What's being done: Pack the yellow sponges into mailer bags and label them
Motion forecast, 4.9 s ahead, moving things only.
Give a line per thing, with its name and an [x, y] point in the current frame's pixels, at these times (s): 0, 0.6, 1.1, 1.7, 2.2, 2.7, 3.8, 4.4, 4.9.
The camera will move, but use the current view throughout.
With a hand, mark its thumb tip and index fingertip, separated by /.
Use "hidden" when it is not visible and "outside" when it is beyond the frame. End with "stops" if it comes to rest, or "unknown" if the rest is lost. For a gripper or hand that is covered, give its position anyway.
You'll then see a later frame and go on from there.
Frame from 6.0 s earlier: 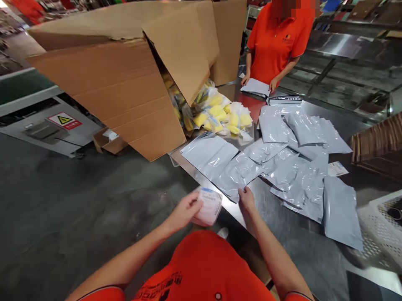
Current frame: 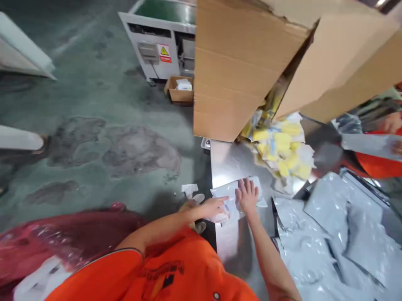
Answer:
strip of shipping labels: [220, 213] [220, 185] [223, 194] [202, 181] [227, 173] [226, 180] [221, 188] [213, 204] [192, 181]
grey mailer bag: [237, 197] [239, 171] [240, 166] [240, 166] [279, 186] [232, 153] stops
grey mailer bag: hidden hidden hidden hidden hidden [258, 190] [259, 187] [246, 168] [246, 168]
left hand: [225, 210]/[225, 211] [223, 184]/[223, 184] [221, 194]/[216, 194] [197, 182]/[193, 185] [230, 175]/[228, 175] [232, 180]/[228, 181] [213, 191]/[211, 191] [223, 200]/[214, 197] [191, 181]/[188, 183]
right hand: [242, 189]/[243, 181] [231, 179]/[235, 170] [237, 187]/[235, 191] [238, 174]/[252, 170] [271, 194]/[275, 190] [251, 192]/[254, 187] [240, 186]/[239, 177] [227, 201]/[225, 204] [242, 189]/[255, 185]

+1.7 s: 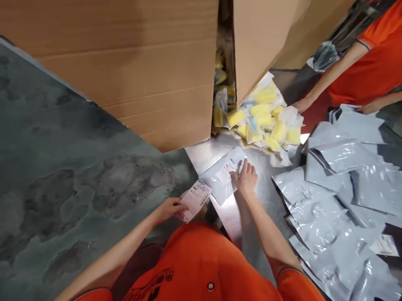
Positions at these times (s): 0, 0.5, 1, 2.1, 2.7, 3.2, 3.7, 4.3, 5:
strip of shipping labels: [195, 201] [218, 179] [221, 183] [217, 201] [216, 224] [185, 206] [214, 188] [210, 219] [220, 208]
grey mailer bag: [223, 174] [276, 175] [215, 160] stops
grey mailer bag: hidden hidden [257, 178] [257, 188] [236, 175] stops
left hand: [190, 207]/[188, 209] [221, 180]/[220, 179] [226, 182]/[223, 183] [209, 211]/[208, 209] [223, 216]/[213, 216] [183, 209]/[183, 209] [210, 197]/[209, 197] [208, 231]/[206, 230] [217, 211]/[210, 208]
right hand: [230, 171]/[242, 159] [270, 175]/[272, 169] [251, 181]/[251, 174] [236, 193]/[231, 180] [228, 216]/[228, 217] [241, 183]/[252, 173] [265, 183]/[279, 172] [239, 200]/[235, 185] [246, 194]/[242, 196]

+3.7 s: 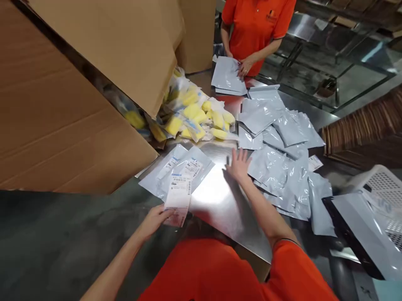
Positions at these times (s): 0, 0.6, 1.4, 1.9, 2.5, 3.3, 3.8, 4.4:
strip of shipping labels: [178, 199] [184, 229] [194, 213] [193, 205] [192, 195] [200, 238] [172, 237] [194, 199]
grey mailer bag: hidden [209, 190] [198, 188] stops
grey mailer bag: hidden [269, 175] [269, 175] [269, 175] [267, 172] [210, 191] stops
left hand: [177, 209]/[179, 211] [184, 241]/[186, 242] [192, 217]/[186, 219] unknown
right hand: [225, 168]/[230, 153] [202, 195]/[196, 185] [210, 186]/[209, 189] [194, 188]/[197, 175] [261, 190]/[258, 178] [207, 220]/[206, 221] [215, 181]/[222, 166] [260, 195]/[266, 181]

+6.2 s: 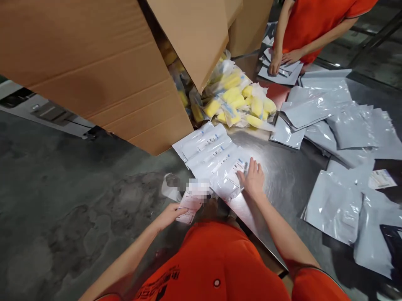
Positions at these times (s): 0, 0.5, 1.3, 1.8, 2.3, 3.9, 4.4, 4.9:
strip of shipping labels: [192, 203] [222, 182] [225, 202] [230, 206] [207, 204] [240, 224] [235, 226] [216, 180]
grey mailer bag: [333, 207] [339, 206] [249, 174] [249, 174] [249, 174] hidden hidden hidden
grey mailer bag: hidden hidden [354, 220] [354, 220] [354, 220] [380, 229] [362, 230] [293, 203]
left hand: [190, 209]/[191, 211] [228, 178]/[225, 179] [221, 214]/[220, 213] [234, 198]/[227, 198] [208, 204]/[208, 209] [243, 213]/[234, 212] [239, 212]/[236, 213] [225, 162]/[225, 162]
right hand: [236, 172]/[247, 160] [303, 193]/[318, 190] [236, 190]/[233, 184] [244, 186]/[243, 189] [243, 174]/[251, 161] [340, 199]/[345, 193] [338, 202]/[352, 202] unknown

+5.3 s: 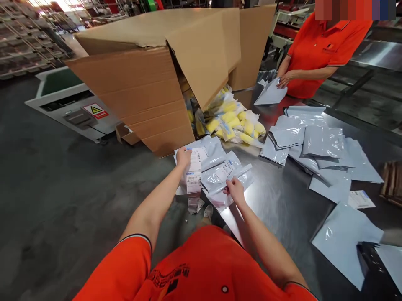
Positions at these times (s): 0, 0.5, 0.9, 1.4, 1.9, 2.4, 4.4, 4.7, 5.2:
strip of shipping labels: [194, 174] [206, 213] [213, 204] [199, 214] [208, 200] [179, 187] [194, 181] [191, 182] [196, 189]
grey mailer bag: [230, 187] [225, 178] [225, 178] [220, 195] [228, 180] [234, 167] [232, 186] [234, 191] [250, 183]
left hand: [190, 151]/[190, 154] [209, 203]/[201, 208] [207, 208]/[202, 208] [195, 208]/[193, 211] [204, 200]/[201, 203] [177, 174]/[176, 178] [192, 174]/[191, 176] [188, 185]/[187, 189] [189, 193]/[190, 196]
right hand: [227, 180]/[231, 185] [211, 204]/[212, 205] [240, 179]/[241, 180] [216, 192]/[220, 182] [219, 186]/[221, 176] [219, 163]/[226, 158] [246, 174]/[256, 170] [248, 192]/[259, 189] [235, 196]/[243, 185]

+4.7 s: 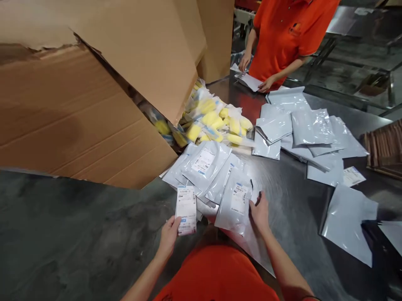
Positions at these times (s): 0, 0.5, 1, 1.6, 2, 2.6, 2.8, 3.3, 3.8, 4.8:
strip of shipping labels: [186, 210] [194, 224] [225, 217] [241, 233] [237, 235] [231, 237] [237, 240] [206, 242] [210, 233] [216, 240]
grey mailer bag: [236, 201] [249, 187] [212, 188] stops
grey mailer bag: [349, 222] [349, 222] [349, 222] [348, 216] [265, 194] [254, 204] [252, 207] [228, 202] [240, 185] [237, 191]
left hand: [183, 217]/[184, 219] [187, 237]/[189, 234] [218, 226]/[215, 234] [247, 221]/[241, 220] unknown
right hand: [251, 198]/[260, 190] [238, 206]/[243, 192] [238, 182]/[226, 179] [322, 206]/[324, 199] [248, 210]/[256, 197] unknown

